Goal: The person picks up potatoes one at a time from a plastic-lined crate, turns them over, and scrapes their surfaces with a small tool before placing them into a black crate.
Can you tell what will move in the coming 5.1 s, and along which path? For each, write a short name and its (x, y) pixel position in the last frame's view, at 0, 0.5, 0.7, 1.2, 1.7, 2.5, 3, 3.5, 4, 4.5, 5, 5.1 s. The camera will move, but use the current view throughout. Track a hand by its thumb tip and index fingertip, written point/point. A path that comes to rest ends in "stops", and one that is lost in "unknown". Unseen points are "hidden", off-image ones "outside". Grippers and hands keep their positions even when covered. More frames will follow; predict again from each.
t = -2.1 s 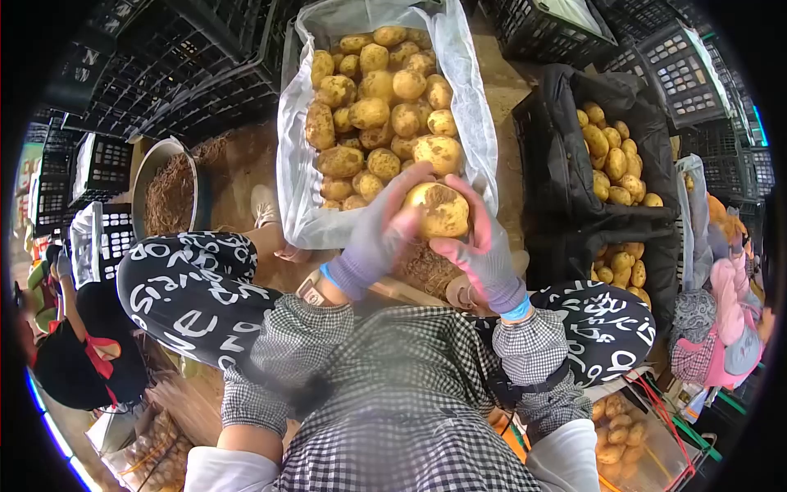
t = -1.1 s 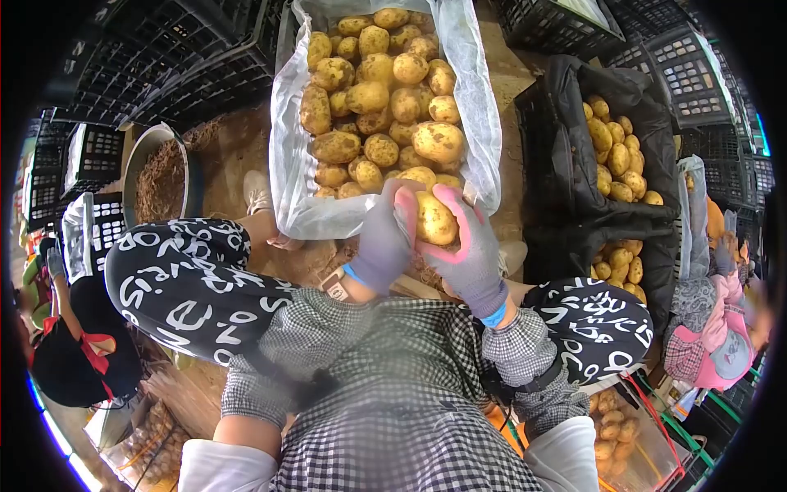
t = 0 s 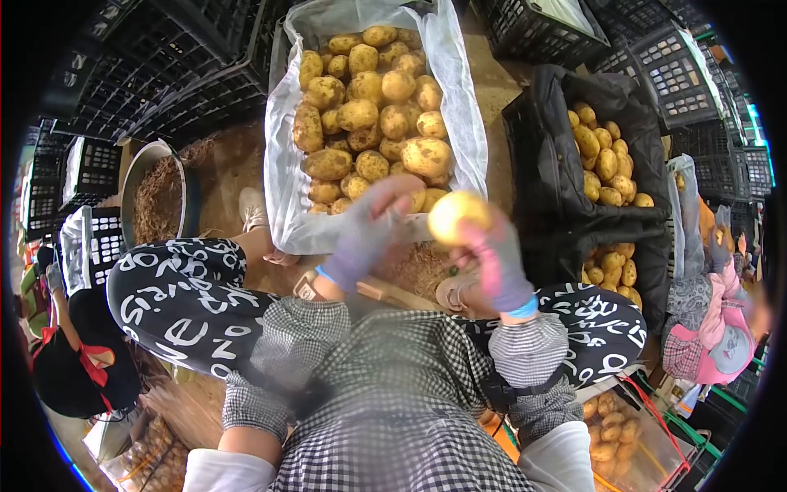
round yellow potato: (459, 218) (629, 139) stops
large oval yellow potato: (427, 156) (436, 155) (438, 157) (434, 213) (423, 200) (421, 199) (425, 201) (424, 206) (427, 203) (428, 199) (420, 201) (417, 199)
small scraper with green cord: hidden (534, 225) (512, 192) (482, 199) (480, 191) (435, 216) (453, 192) (438, 209) (431, 208) (429, 202) (431, 201) (440, 199)
left hand: (415, 203)/(415, 180) (435, 173)/(427, 135) (446, 185)/(423, 141) (446, 255)/(426, 175) (412, 218)/(411, 169) (424, 223)/(409, 176) (409, 216)/(406, 177) (400, 210)/(414, 186) (393, 194)/(436, 190) (384, 190)/(433, 182) (391, 199)/(427, 190) (394, 201)/(427, 190)
right hand: (463, 228)/(463, 201) (545, 193)/(542, 170) (486, 208)/(498, 174) (454, 234)/(461, 183) (478, 204)/(488, 169) (444, 229)/(437, 195) (454, 224)/(454, 178) (445, 232)/(443, 192) (442, 221)/(443, 187) (435, 227)/(432, 193) (444, 222)/(446, 192) (442, 223)/(445, 192)

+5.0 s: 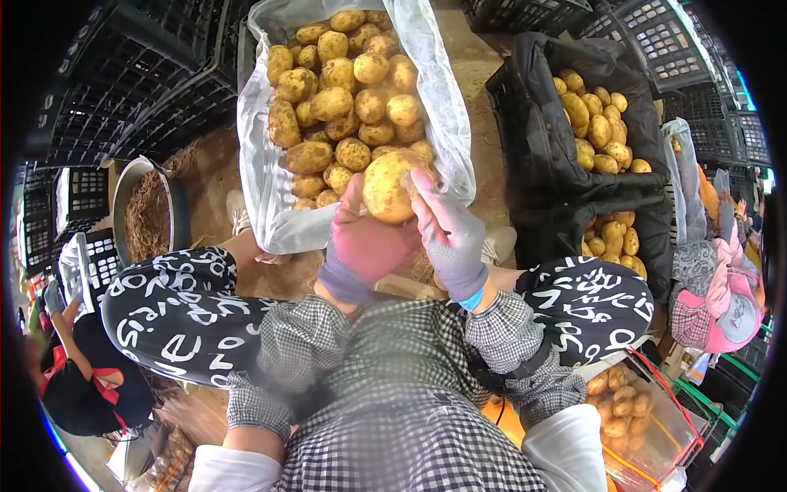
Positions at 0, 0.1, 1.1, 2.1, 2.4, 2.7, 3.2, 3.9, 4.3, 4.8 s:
large oval yellow potato: (397, 186) (395, 184) (411, 207) (413, 209) (400, 200) (404, 196) (389, 193) (399, 183) (391, 179) (390, 183)
small scraper with green cord: (409, 184) (419, 182) (480, 204) hidden hidden hidden (442, 189) (440, 175) (434, 171) (387, 195)
left hand: (367, 187)/(405, 173) (369, 188)/(405, 173) (418, 251)/(399, 166) (426, 246)/(402, 164) (415, 242)/(393, 167) (395, 227)/(382, 157) (372, 206)/(372, 153) (383, 205)/(371, 153) (388, 206)/(366, 153) (401, 215)/(363, 158)
right hand: (426, 205)/(424, 173) (424, 207)/(423, 173) (456, 199)/(444, 164) (432, 195)/(434, 177) (428, 194)/(419, 174) (407, 233)/(421, 163) (419, 220)/(420, 164) (431, 194)/(435, 152) (446, 191)/(438, 153) (406, 220)/(401, 178)

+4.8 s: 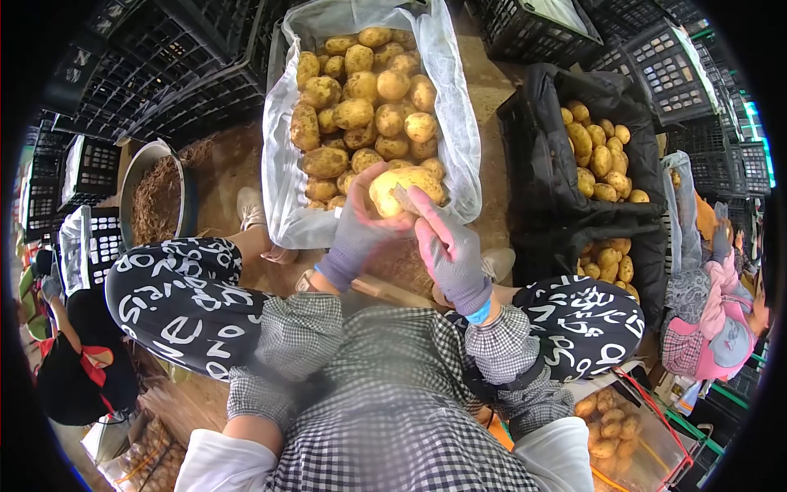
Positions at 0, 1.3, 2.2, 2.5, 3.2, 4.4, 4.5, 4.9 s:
large oval yellow potato: (406, 192) (402, 196) (408, 191) (395, 193) (589, 262) stops
small yellow potato: (421, 127) (421, 127) (421, 127) (421, 127) (432, 129) (404, 215) (404, 218) (407, 227)
small scraper with green cord: (406, 200) (424, 191) (392, 208) (461, 184) (577, 226) (423, 180) (420, 184) (414, 181)
left hand: (415, 221)/(384, 166) (389, 195)/(397, 185) (373, 174)/(414, 183) (359, 167)/(405, 180) (449, 147)/(442, 122) (409, 247)/(407, 185) (407, 252)/(411, 190) (411, 253)/(418, 193)
right hand: (421, 225)/(420, 187) (428, 213)/(428, 175) (417, 226)/(409, 196) (432, 207)/(434, 178) (602, 213)/(604, 190) (410, 225)/(410, 193) (412, 221)/(408, 198) (424, 208)/(409, 199)

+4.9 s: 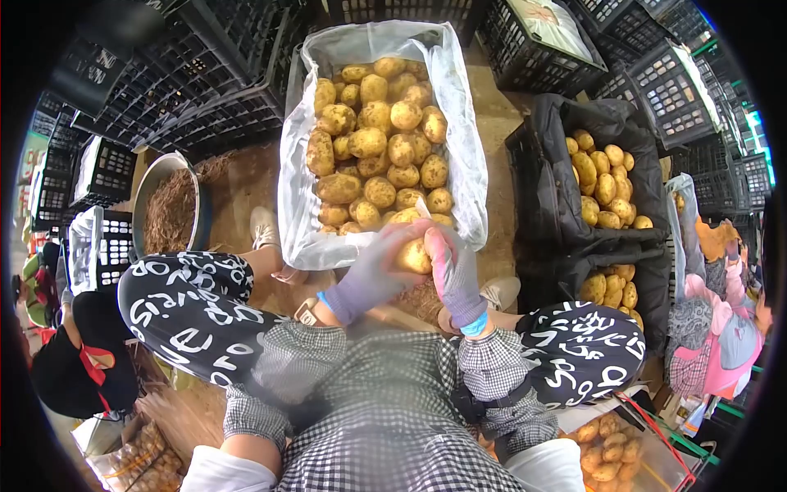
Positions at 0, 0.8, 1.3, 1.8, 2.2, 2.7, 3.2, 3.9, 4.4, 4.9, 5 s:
small yellow potato: (416, 253) (402, 233) (417, 243) (418, 246) (407, 229) (411, 231) (423, 239) hidden hidden hidden hidden
muddy oblong potato: (368, 143) (368, 143) (368, 143) (368, 143) (368, 143) (368, 143) (368, 143) (402, 146) (447, 153) (424, 243) (421, 242)
small scraper with green cord: (423, 210) (422, 251) (453, 212) (446, 206) (441, 201) (439, 205) (438, 201) hidden hidden (441, 209) (438, 208)
left hand: (418, 279)/(426, 222) (405, 261)/(403, 203) (417, 267)/(419, 212) (414, 265)/(422, 215) (425, 241)/(398, 198) (396, 216)/(406, 209) (406, 216)/(409, 214) (379, 144)/(373, 114) (420, 121)/(465, 151) (399, 225)/(438, 251) (399, 220)/(438, 245)
right hand: (432, 236)/(418, 227) (452, 264)/(429, 269) (432, 238)/(444, 214) (426, 238)/(420, 221) (406, 256)/(423, 210) (421, 253)/(423, 211) (407, 257)/(428, 211) unknown

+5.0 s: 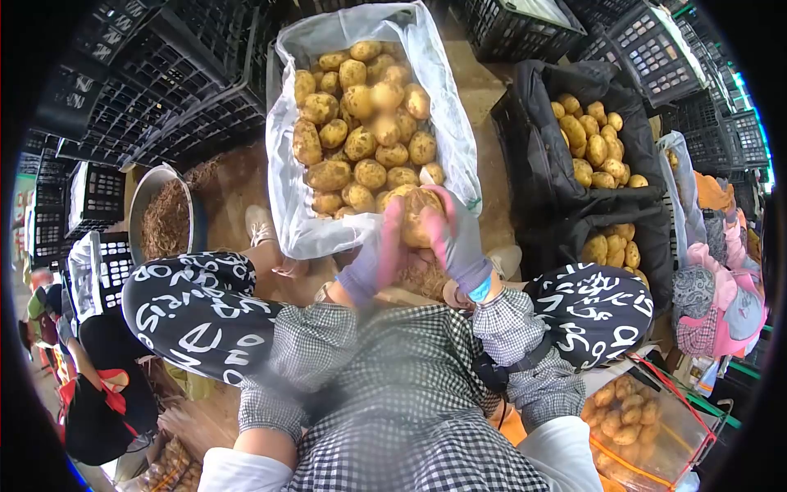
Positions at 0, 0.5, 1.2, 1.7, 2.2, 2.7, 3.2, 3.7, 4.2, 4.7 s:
muddy oblong potato: (416, 216) (418, 212) (397, 207) (397, 209) (397, 209) (397, 215) (403, 213) (405, 207) (404, 207) (424, 199)
small scraper with green cord: (428, 180) (415, 184) (411, 193) (418, 187) (390, 213) (403, 207) (426, 190) (422, 186) (398, 216) (431, 165)
left hand: (390, 196)/(433, 217) (397, 203)/(416, 192) (370, 183)/(408, 198) (376, 187)/(409, 205) (371, 190)/(398, 198) (390, 211)/(387, 209) (383, 189)/(399, 193) (425, 232)/(399, 180) (416, 237)/(400, 186) (418, 236)/(407, 177)
right hand: (428, 209)/(429, 188) (422, 210)/(424, 195) (425, 213)/(415, 185) (431, 205)/(423, 184) (411, 227)/(404, 199) (415, 222)/(408, 198) (432, 205)/(428, 184) (429, 210)/(423, 183) (421, 228)/(409, 202) (439, 211)/(421, 180)

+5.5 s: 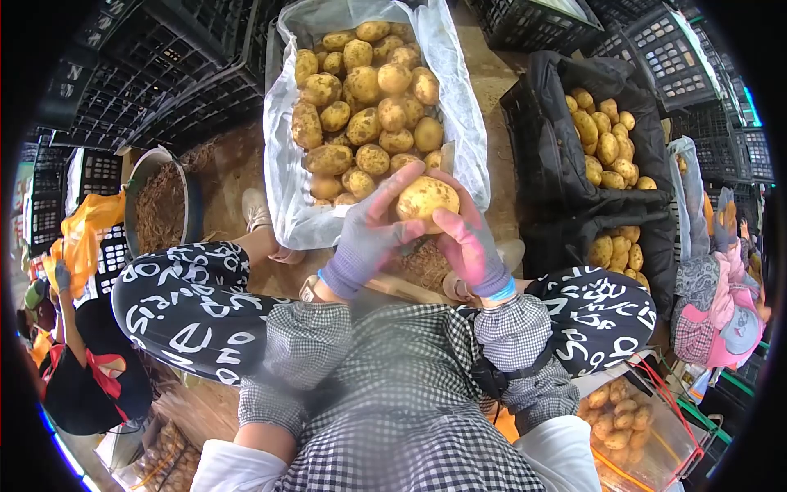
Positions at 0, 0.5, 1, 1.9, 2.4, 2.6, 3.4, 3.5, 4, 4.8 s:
muddy oblong potato: (427, 203) (430, 191) (626, 213) hidden hidden hidden hidden hidden hidden hidden
oval yellow potato: (392, 113) (392, 113) (395, 112) (431, 214) (420, 208) (422, 218) (428, 202) (427, 204) (452, 198) (453, 216)
small scraper with green cord: (448, 160) (457, 160) (593, 213) (464, 171) (455, 172) (451, 179) (459, 170) (454, 171) (425, 209) (439, 252)
left hand: (424, 223)/(416, 168) (424, 201)/(417, 163) (410, 124)/(385, 100) (408, 184)/(428, 179) (436, 210)/(410, 178) (419, 200)/(407, 180) (431, 212)/(430, 173) (427, 216)/(429, 175) (424, 200)/(409, 160) (407, 181)/(412, 168)
right hand: (444, 212)/(432, 174) (443, 203)/(431, 169) (626, 209)/(615, 194) (408, 240)/(435, 182) (416, 235)/(429, 191) (407, 244)/(429, 197) (431, 223)/(446, 170) (433, 223)/(443, 175) (477, 203)/(426, 187) (479, 190)/(424, 220)

